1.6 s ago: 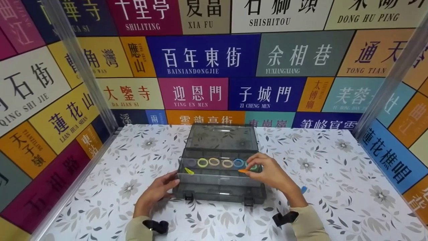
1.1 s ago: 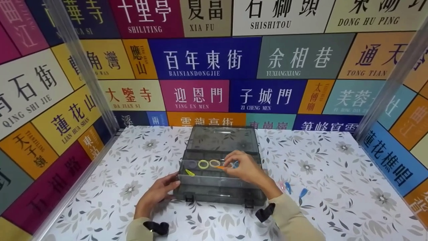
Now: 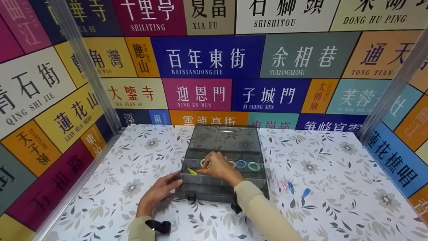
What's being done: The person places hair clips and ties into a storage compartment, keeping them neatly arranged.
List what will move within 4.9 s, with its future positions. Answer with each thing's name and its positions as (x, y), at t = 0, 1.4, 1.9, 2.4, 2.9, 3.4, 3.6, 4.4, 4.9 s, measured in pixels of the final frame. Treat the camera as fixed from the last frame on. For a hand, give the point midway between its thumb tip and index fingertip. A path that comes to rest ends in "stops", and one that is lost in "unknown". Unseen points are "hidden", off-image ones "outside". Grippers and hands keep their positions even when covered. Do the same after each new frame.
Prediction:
right hand: (207, 169) (213, 165) (234, 167) (266, 175) (294, 178) (308, 186) stops

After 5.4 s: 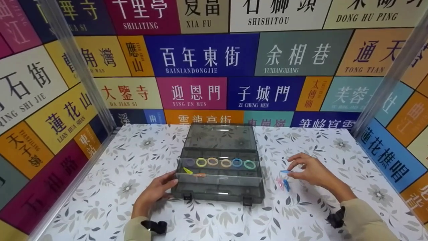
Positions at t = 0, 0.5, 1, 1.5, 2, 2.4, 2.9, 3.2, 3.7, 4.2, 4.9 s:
blue hair clip: (286, 172) (267, 161) (249, 153) (228, 156) (217, 165) (211, 167) (209, 172) (210, 174) stops
right hand: (292, 170) (272, 160) (255, 152) (236, 154) (224, 164) (219, 166) (217, 170) (218, 171) (218, 171) (220, 168) (240, 166)

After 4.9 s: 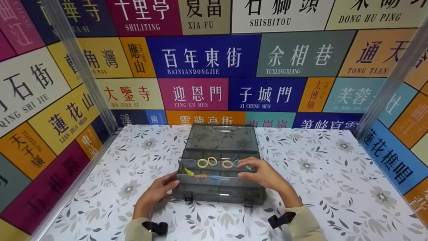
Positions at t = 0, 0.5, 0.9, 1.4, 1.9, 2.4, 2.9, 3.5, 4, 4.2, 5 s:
right hand: (241, 167) (264, 162) (282, 164) (288, 169) (292, 177) (292, 180) stops

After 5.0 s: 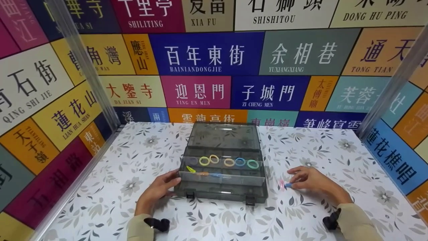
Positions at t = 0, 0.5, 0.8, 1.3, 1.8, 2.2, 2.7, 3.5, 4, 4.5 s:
blue hair clip: (289, 185) (288, 174) (281, 166) (261, 158) (243, 160) (235, 162) (228, 166) (226, 175) stops
right hand: (295, 181) (295, 172) (287, 165) (267, 156) (250, 157) (242, 159) (235, 164) (234, 171) (235, 167) (255, 172)

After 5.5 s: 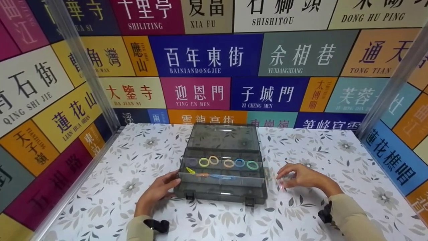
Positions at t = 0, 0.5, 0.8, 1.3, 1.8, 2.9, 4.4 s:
pink hair clip: (282, 185) (282, 185) (282, 185) (282, 186) (283, 187) (277, 173) (241, 169)
right hand: (285, 179) (285, 182) (286, 183) (287, 183) (288, 184) (282, 171) (248, 167)

